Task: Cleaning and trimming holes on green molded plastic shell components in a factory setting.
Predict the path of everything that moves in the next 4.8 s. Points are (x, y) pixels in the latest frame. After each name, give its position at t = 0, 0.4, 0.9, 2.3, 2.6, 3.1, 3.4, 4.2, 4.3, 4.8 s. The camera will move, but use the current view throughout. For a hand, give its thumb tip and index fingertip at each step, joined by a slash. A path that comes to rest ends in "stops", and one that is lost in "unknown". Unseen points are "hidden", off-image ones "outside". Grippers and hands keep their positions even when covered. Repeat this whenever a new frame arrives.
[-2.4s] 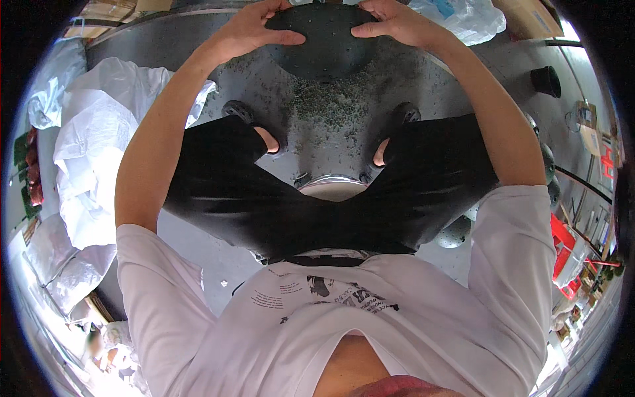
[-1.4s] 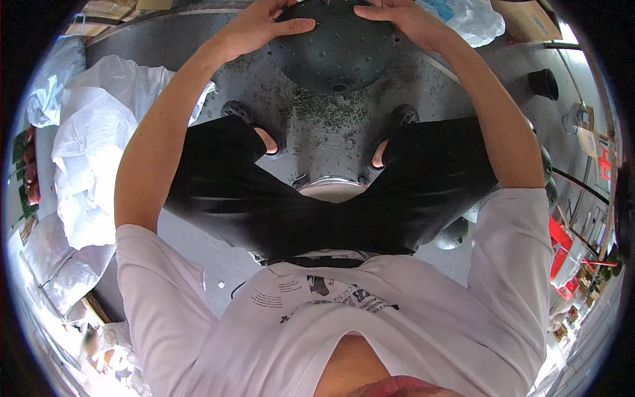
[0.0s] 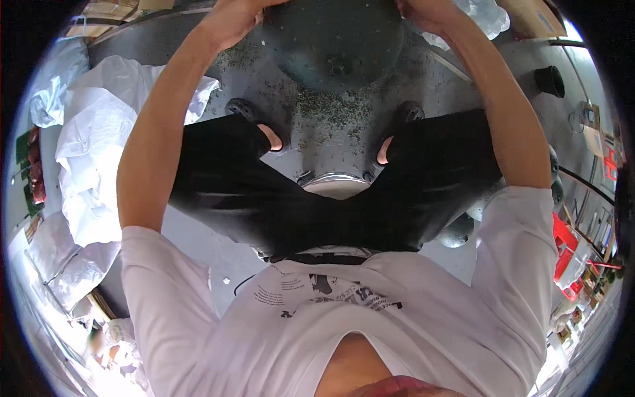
left hand: outside (321, 46)/(318, 17) (300, 46)/(302, 20) (327, 27)/(309, 10) (328, 23)/(311, 10) (329, 21)/(318, 9) (325, 23)/(314, 11) (325, 41)/(322, 12) (324, 48)/(326, 18) (306, 51)/(305, 19)
right hand: outside (348, 27)/(358, 27) (373, 25)/(379, 30) (344, 10)/(344, 14) (344, 8)/(344, 13) (344, 6)/(344, 12) (342, 7)/(344, 13) (344, 20)/(347, 13) (343, 28)/(346, 16) (362, 40)/(359, 8)

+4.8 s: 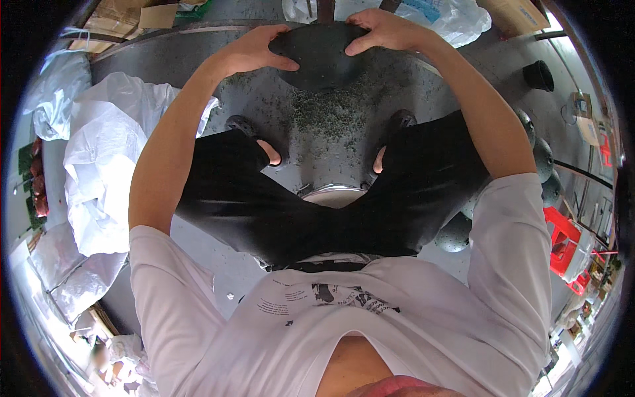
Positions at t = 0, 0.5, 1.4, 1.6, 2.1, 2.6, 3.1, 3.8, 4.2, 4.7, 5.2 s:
left hand: (297, 66)/(295, 35) (309, 58)/(302, 32) (310, 65)/(305, 26) (311, 51)/(298, 19) (309, 52)/(291, 21) (308, 50)/(291, 21) (310, 47)/(294, 24) (305, 44)/(296, 32) (292, 53)/(289, 21) (306, 66)/(306, 35) (292, 69)/(289, 36)
right hand: (348, 51)/(345, 21) (340, 46)/(346, 26) (325, 43)/(332, 40) (342, 39)/(347, 24) (336, 32)/(348, 34) (338, 30)/(350, 28) (337, 29)/(348, 36) (335, 22)/(345, 34) (332, 26)/(342, 26) (343, 52)/(343, 43) (351, 54)/(347, 38)

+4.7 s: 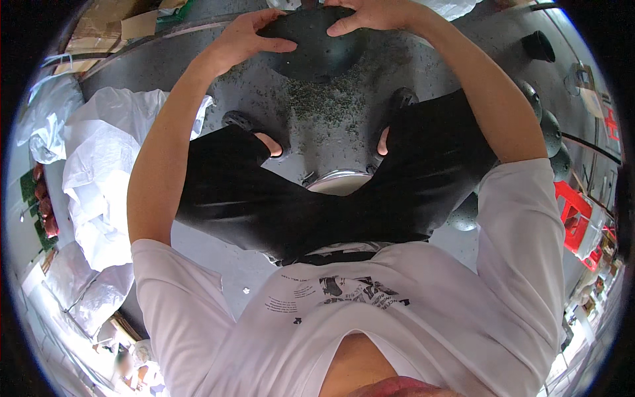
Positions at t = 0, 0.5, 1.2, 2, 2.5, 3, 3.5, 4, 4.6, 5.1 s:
dark green perforated plastic shell: (312, 44) (310, 42) (304, 35) (318, 45) (326, 54) (322, 53) (314, 43) (316, 38) (313, 38) (310, 38)
left hand: (294, 52)/(291, 20) (280, 58)/(273, 23) (271, 52)/(260, 24) (279, 66)/(274, 29) (297, 66)/(291, 34) (288, 56)/(281, 29) (297, 47)/(270, 19) (300, 52)/(274, 13) (300, 53)/(269, 12) (295, 40)/(265, 9)
right hand: (331, 34)/(331, 24) (340, 34)/(335, 18) (345, 28)/(341, 16) (350, 8)/(354, 11) (361, 22)/(354, 14) (346, 21)/(354, 15) (326, 19)/(332, 10) (330, 15)/(335, 8) (330, 10)/(335, 6) (331, 4)/(333, 2)

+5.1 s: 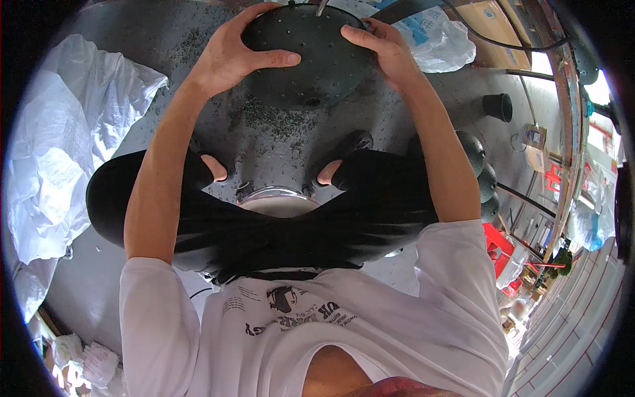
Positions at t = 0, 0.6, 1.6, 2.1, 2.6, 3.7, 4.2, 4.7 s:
dark green perforated plastic shell: (309, 56) (307, 56) (307, 57) (307, 57) (308, 58) (302, 84) (305, 74) (304, 80)
left hand: (302, 57)/(281, 7) (301, 54)/(281, 7) (302, 53)/(281, 8) (304, 53)/(283, 6) (295, 54)/(279, 10) (291, 28)/(283, 43) (281, 30)/(282, 44) (271, 32)/(276, 42)
right hand: (346, 30)/(342, 25) (347, 30)/(342, 27) (343, 21)/(334, 24) (350, 28)/(343, 26) (347, 24)/(340, 24) (319, 62)/(328, 40) (360, 43)/(349, 37) (352, 47)/(345, 43)

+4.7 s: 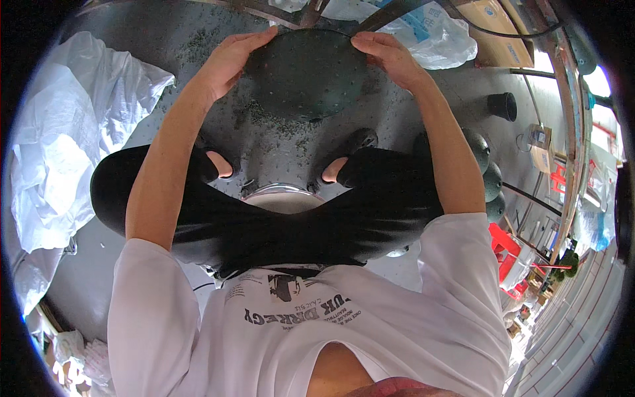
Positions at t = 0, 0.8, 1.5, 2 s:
dark green perforated plastic shell: (306, 74) (306, 78) (305, 52) (303, 50)
left hand: (273, 29)/(278, 39) (277, 37)/(278, 53) (276, 34)/(263, 25) (293, 49)/(255, 14)
right hand: (352, 42)/(346, 40) (338, 45)/(336, 45) (339, 42)/(348, 25) (342, 35)/(344, 19)

